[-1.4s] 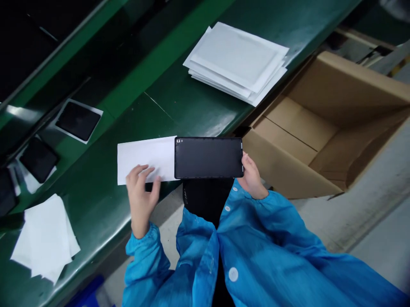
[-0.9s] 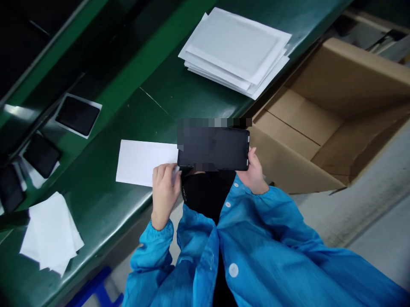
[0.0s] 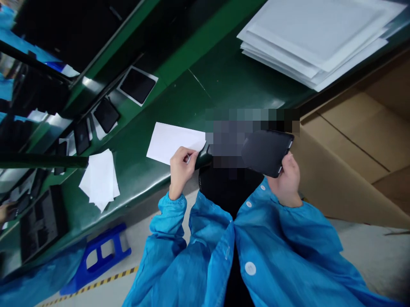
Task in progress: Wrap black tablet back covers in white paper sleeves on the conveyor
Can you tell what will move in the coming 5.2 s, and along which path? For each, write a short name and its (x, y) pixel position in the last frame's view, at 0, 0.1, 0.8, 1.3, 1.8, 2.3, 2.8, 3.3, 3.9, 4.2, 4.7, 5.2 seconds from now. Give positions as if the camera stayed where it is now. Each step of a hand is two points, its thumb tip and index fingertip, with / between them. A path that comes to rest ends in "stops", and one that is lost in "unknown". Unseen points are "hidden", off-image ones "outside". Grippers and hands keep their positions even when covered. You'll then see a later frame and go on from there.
black tablet back cover: (249, 149) (249, 151) (229, 157) (210, 154) hidden hidden hidden hidden hidden hidden hidden hidden
white paper sleeve: (176, 145) (175, 145) (169, 153) (199, 145) (210, 147) (237, 136) hidden hidden (311, 28) stops
black tablet back cover: (137, 85) (137, 85) (137, 85) (137, 85) (137, 85) (137, 85) (117, 81) (120, 89) (161, 83) (150, 81) (232, 95) (251, 112)
white paper sleeve: (138, 86) (138, 86) (138, 86) (138, 86) (138, 86) (138, 86) (120, 81) (124, 88) (163, 85) (160, 85) (187, 122) (164, 144)
left hand: (195, 153)/(197, 157) (194, 153)/(195, 157) (191, 149)/(190, 155) (216, 168)/(216, 173) (221, 170)/(219, 172) (155, 93)/(153, 91) (164, 89)/(160, 89) (168, 79)/(167, 84) (204, 98)/(210, 95) (197, 104)/(203, 106) (180, 148)/(184, 151) (189, 168)/(182, 164)
right hand: (285, 152)/(273, 147) (281, 154)/(271, 148) (245, 170)/(247, 159) (221, 173)/(223, 170) (220, 170)/(225, 159) (250, 141)/(253, 140) unknown

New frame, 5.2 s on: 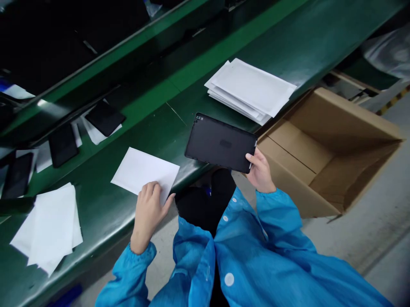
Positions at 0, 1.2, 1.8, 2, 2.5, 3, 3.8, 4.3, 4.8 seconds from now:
black tablet back cover: (221, 143) (203, 165) (200, 181) (191, 187) hidden hidden hidden hidden hidden
white paper sleeve: (145, 174) (138, 174) (141, 185) (151, 172) (177, 176) (212, 160) (255, 87) stops
black tablet back cover: (105, 118) (105, 118) (105, 118) (105, 118) (105, 118) (105, 118) (106, 115) (171, 171) (194, 161)
white paper sleeve: (100, 124) (100, 124) (100, 124) (100, 124) (100, 124) (100, 124) (109, 116) (164, 175) (135, 180)
left hand: (171, 193)/(164, 190) (163, 181)/(159, 183) (169, 177)/(166, 177) (174, 181)/(176, 182) (202, 191)/(205, 195) (123, 129)/(121, 123) (140, 126)/(141, 128) (173, 194)/(179, 192) (155, 199)/(153, 198)
right hand: (243, 153)/(240, 144) (223, 173)/(224, 161) (215, 193)/(218, 176) (209, 196)/(210, 183) (195, 195)/(199, 187) (226, 171)/(233, 162) (265, 127)/(274, 128) (195, 173)/(199, 166) (217, 166)/(214, 155)

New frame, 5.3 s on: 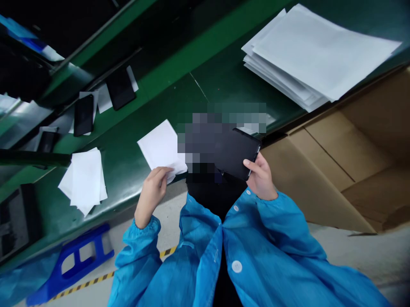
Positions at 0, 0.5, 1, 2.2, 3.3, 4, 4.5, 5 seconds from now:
black tablet back cover: (221, 149) (220, 185) hidden (196, 161) hidden (188, 157) hidden hidden
white paper sleeve: (163, 150) (158, 148) (153, 148) (146, 143) (145, 140) (183, 137) (191, 148) (186, 153)
left hand: (165, 175)/(173, 172) (166, 173)/(174, 168) (174, 164)/(179, 163) (166, 166)/(168, 168) (163, 161)/(165, 164) (185, 167)/(188, 170) (189, 177)/(192, 181) (194, 180)/(194, 183)
right hand: (242, 158)/(240, 144) (242, 186)/(243, 170) unknown

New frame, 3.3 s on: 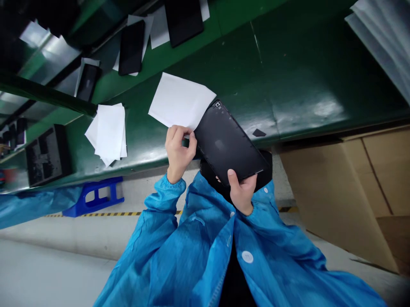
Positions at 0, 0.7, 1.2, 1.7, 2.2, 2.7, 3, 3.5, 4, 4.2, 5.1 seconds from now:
white paper sleeve: (181, 103) (220, 111) (227, 127) (219, 130) (221, 128) (219, 134) (244, 132) (322, 97) outside stops
black tablet back cover: (184, 18) (184, 18) (184, 18) (184, 18) (184, 18) (184, 18) (184, 18) (184, 18) (184, 18) (184, 18) (289, 81)
white paper sleeve: (177, 21) (177, 21) (177, 21) (177, 21) (177, 21) (177, 21) (177, 21) (177, 21) outside outside outside
left hand: (189, 133)/(191, 138) (212, 146)/(214, 150) (219, 159)/(220, 164) (226, 165)/(223, 167) (199, 147)/(214, 135) (194, 146)/(209, 140) (214, 141)/(224, 132) (197, 35)/(201, 15) (208, 24)/(204, 28) (210, 16)/(208, 24) (205, 14)/(209, 14)

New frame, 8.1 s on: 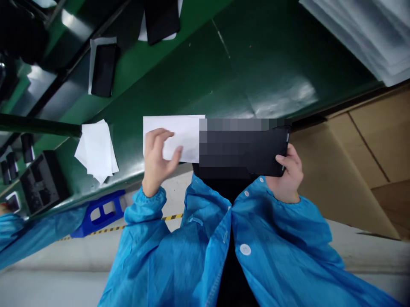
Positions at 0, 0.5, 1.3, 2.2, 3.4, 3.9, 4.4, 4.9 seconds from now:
black tablet back cover: (243, 152) (242, 173) (235, 179) (261, 154) (257, 150) (249, 148) (243, 146) (228, 157)
white paper sleeve: (174, 138) (172, 136) (172, 136) (177, 134) (174, 132) (170, 132) (169, 135) (182, 115)
left hand: (177, 144)/(173, 134) (206, 146)/(203, 147) (199, 149)/(193, 153) (206, 155)/(203, 148) (194, 144)/(191, 149) (194, 140)/(191, 147) (194, 138)/(190, 146) (197, 144)/(195, 150)
right hand: (275, 156)/(277, 150) (280, 179)/(280, 169) (279, 182)/(277, 167) (294, 165)/(298, 156) (286, 162)/(293, 161) (274, 165)/(283, 160) (257, 168)/(268, 158) (235, 177)/(241, 157)

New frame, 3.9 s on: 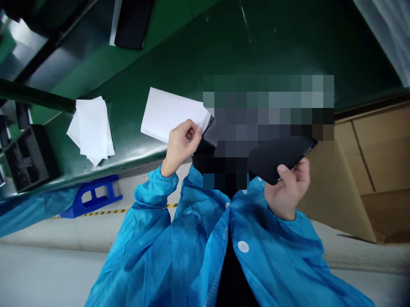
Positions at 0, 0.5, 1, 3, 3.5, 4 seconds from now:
black tablet back cover: (256, 143) (251, 140) (233, 151) hidden hidden hidden
white paper sleeve: (175, 118) (173, 121) (190, 100) hidden hidden outside
black tablet back cover: hidden hidden hidden outside outside (212, 116)
white paper sleeve: hidden hidden hidden outside outside (211, 101)
left hand: (199, 130)/(196, 137) (199, 127)/(194, 136) (203, 134)/(199, 140) outside (237, 53)/(236, 53) (198, 146)/(205, 146)
right hand: (280, 164)/(290, 159) (263, 164)/(274, 155) (238, 172)/(245, 152) unknown

